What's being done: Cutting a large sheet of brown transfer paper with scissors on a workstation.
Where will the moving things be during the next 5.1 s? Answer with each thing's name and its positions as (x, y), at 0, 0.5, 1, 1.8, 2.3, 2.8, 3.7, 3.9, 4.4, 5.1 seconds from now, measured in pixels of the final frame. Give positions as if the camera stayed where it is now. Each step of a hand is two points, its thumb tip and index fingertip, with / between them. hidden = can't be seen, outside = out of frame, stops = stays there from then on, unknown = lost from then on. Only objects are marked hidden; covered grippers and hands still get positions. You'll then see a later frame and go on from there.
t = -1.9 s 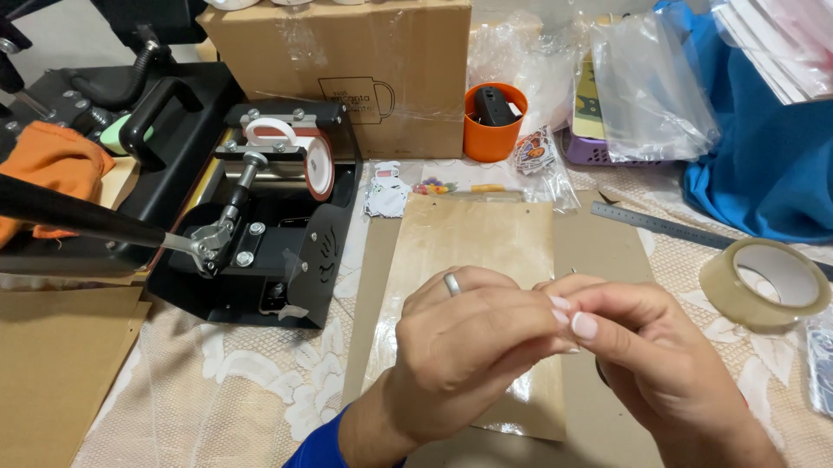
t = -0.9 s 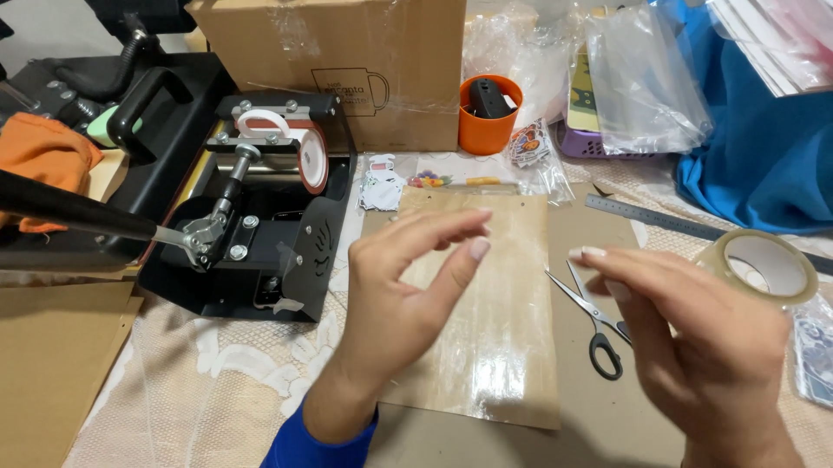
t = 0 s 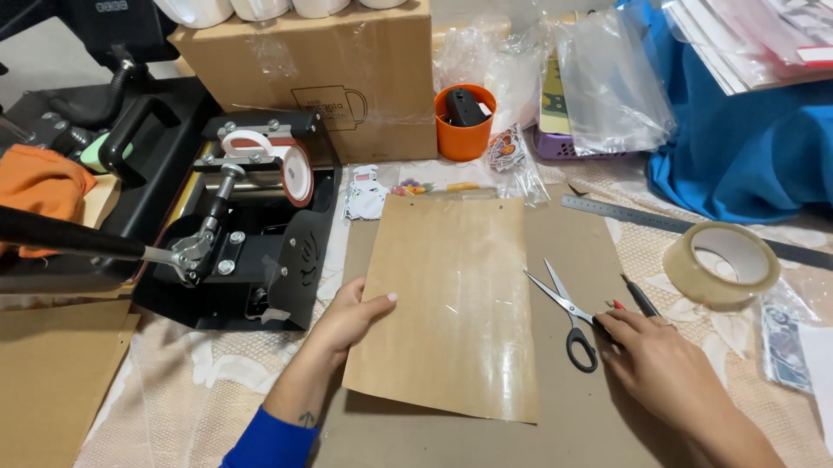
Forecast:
glossy brown paper sheet: (446, 306) (428, 298) (389, 331) (359, 353) (348, 348) (356, 331) (381, 320) stops
black-handled scissors: (575, 312) (606, 319) (592, 264) (492, 195) (576, 147) (647, 180) (540, 328) (542, 327) (545, 325) (548, 322)
clear plastic bag of stickers: (513, 157) hidden hidden (469, 212) (531, 177) (529, 209) stops
left hand: (392, 296)/(392, 282) (360, 330)/(362, 305) (305, 389)/(310, 352) (270, 433)/(266, 387) (258, 432)/(249, 387) (276, 414)/(264, 380) (300, 424)/(286, 397) (302, 425)/(287, 399) (302, 425)/(285, 397) (306, 425)/(292, 397)
right hand: (606, 347)/(600, 318) (621, 349)/(608, 320) (578, 286)/(567, 264) (507, 201)/(507, 199) (582, 162)/(582, 149) (617, 222)/(630, 170) (497, 382)/(520, 361) (498, 376)/(528, 363) (497, 369)/(520, 358) (502, 367)/(521, 355)

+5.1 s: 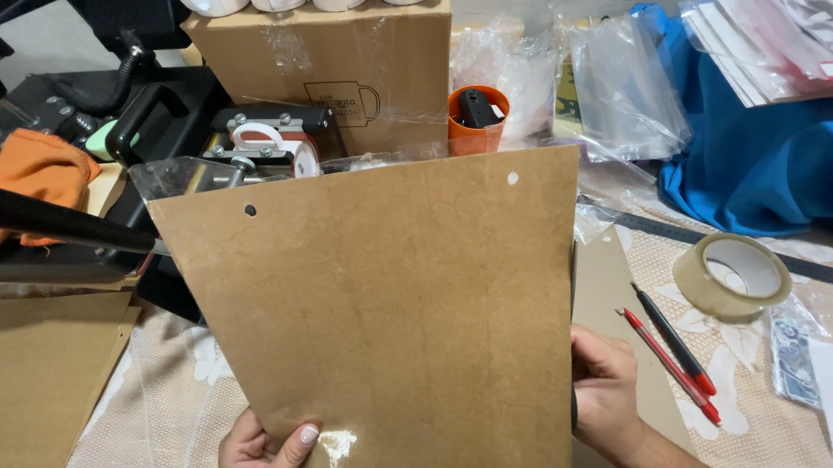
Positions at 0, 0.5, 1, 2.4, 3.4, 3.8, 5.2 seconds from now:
glossy brown paper sheet: (388, 325) (385, 324) (399, 332) (394, 334) (317, 256) (283, 239) (479, 373)
black-handled scissors: (574, 331) (573, 336) (583, 328) (581, 316) (561, 320) (560, 310) (646, 278)
left hand: (315, 427)/(301, 398) (313, 425)/(298, 392) (319, 430)/(307, 400) (319, 430)/(305, 398) (273, 385)/(252, 364) (242, 363)/(219, 350) (380, 367)/(390, 358)
right hand: (523, 375)/(540, 363) (526, 377)/(549, 369) (526, 373)/(546, 360) (527, 359)/(546, 352) (541, 379)/(553, 351) (551, 352)/(552, 334) (623, 319)/(628, 268)

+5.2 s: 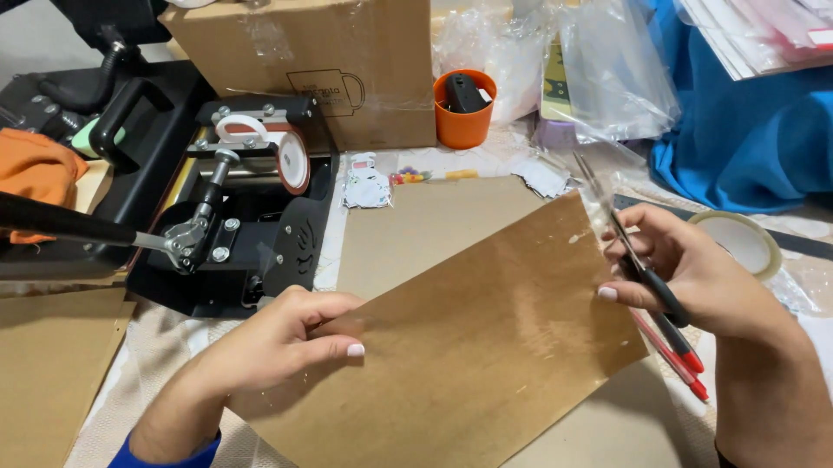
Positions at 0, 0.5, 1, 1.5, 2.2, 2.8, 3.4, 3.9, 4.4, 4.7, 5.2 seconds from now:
glossy brown paper sheet: (462, 351) (450, 321) (410, 239) (303, 208) (318, 231) (339, 249) stops
black-handled scissors: (629, 254) (679, 219) (650, 222) (700, 232) (564, 375) (573, 374) (572, 374) (571, 370) stops
left hand: (363, 347)/(374, 338) (203, 313)/(213, 302) (415, 402)/(406, 415) (455, 317)/(478, 359) (441, 332)/(473, 354) (455, 341)/(485, 366) stops
right hand: (606, 295)/(610, 244) (634, 253)/(656, 223) (598, 244)/(636, 216) (654, 267)/(654, 254) (530, 395)/(547, 386) (538, 391)/(556, 387) (538, 392)/(556, 389) (538, 388)/(556, 389) (537, 385)/(558, 389) stops

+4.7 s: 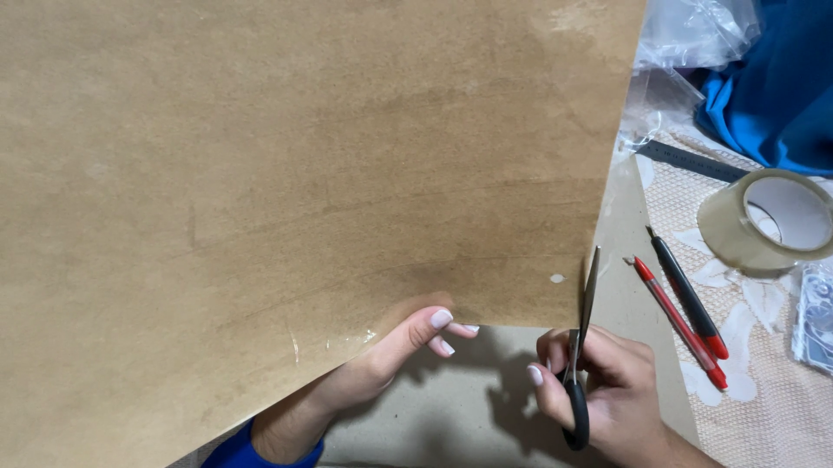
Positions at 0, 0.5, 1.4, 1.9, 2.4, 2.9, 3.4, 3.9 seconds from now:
glossy brown paper sheet: (286, 182) (287, 181) (298, 182) (309, 190) (306, 189) (307, 192) (302, 186) (308, 191)
black-handled scissors: (577, 347) (577, 346) (596, 354) (603, 345) (601, 339) stops
left hand: (438, 312)/(470, 340) (438, 313)/(471, 341) (451, 326)/(481, 359) (459, 337)/(483, 369) stops
right hand: (531, 365)/(558, 374) (531, 363)/(559, 376) (546, 369)/(566, 372) (559, 362)/(574, 365) (559, 360)/(571, 360) (561, 359)/(570, 358) (564, 360)/(573, 359) (567, 365)/(574, 355)

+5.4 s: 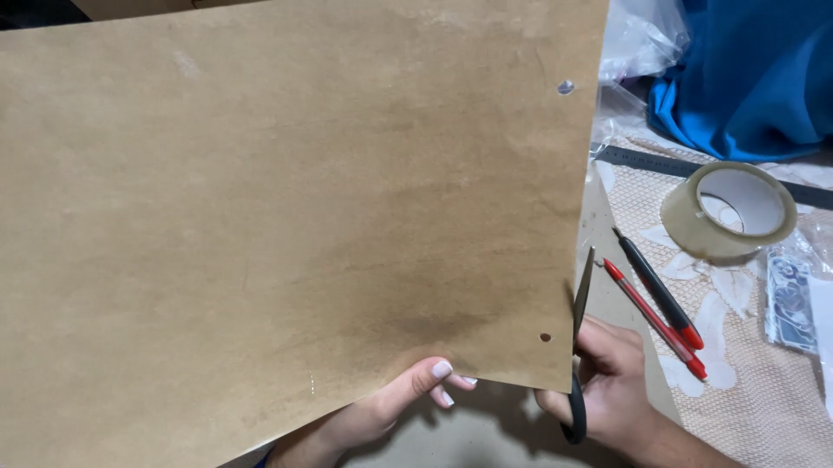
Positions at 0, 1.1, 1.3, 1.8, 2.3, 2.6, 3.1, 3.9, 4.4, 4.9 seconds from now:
glossy brown paper sheet: (286, 227) (289, 233) (292, 233) (293, 235) (295, 238) (303, 242) (303, 244) (311, 246) (321, 257) (324, 259)
black-handled scissors: (577, 341) (585, 320) (586, 320) (586, 316) (590, 320) (596, 318) (596, 312) (609, 310) (629, 290) (631, 288)
left hand: (440, 361)/(468, 391) (440, 366)/(443, 411) (441, 368)/(444, 409) (443, 369)/(442, 409) (447, 371)/(453, 413) (449, 373)/(457, 413) (452, 376)/(465, 412) (453, 377)/(461, 415) (457, 387)/(473, 415) (460, 390)/(473, 418)
right hand: (546, 370)/(562, 364) (522, 359)/(548, 337) (525, 359)/(550, 340) (529, 348)/(553, 342) (531, 354)/(554, 340) (535, 353)/(554, 330) (537, 342)/(554, 328) (544, 339)/(561, 318) (553, 322)/(574, 310) (558, 318)/(575, 316)

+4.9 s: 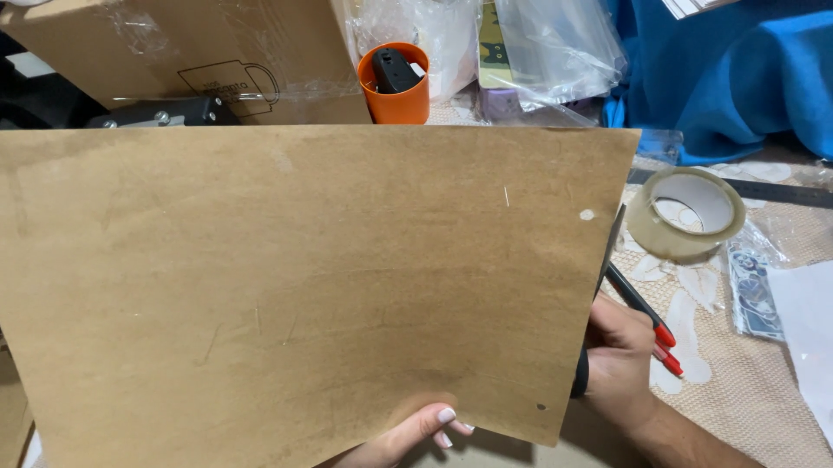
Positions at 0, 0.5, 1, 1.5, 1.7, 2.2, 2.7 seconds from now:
glossy brown paper sheet: (312, 294) (313, 293) (311, 291) (318, 295) (322, 297) (337, 311) (341, 315)
black-handled scissors: (596, 294) (598, 297) (597, 294) (618, 273) (620, 273) (628, 263) (646, 235)
left hand: (449, 408)/(466, 435) (450, 408)/(466, 435) (447, 408)/(465, 435) (452, 412)/(468, 440) (455, 414)/(470, 441) (468, 424)/(482, 452) (470, 429)/(486, 454)
right hand: (533, 329)/(549, 325) (533, 333)/(552, 321) (540, 320)/(554, 307) (548, 308)/(564, 290) (550, 305)/(564, 289) (554, 303)/(583, 320) (556, 300)/(577, 306)

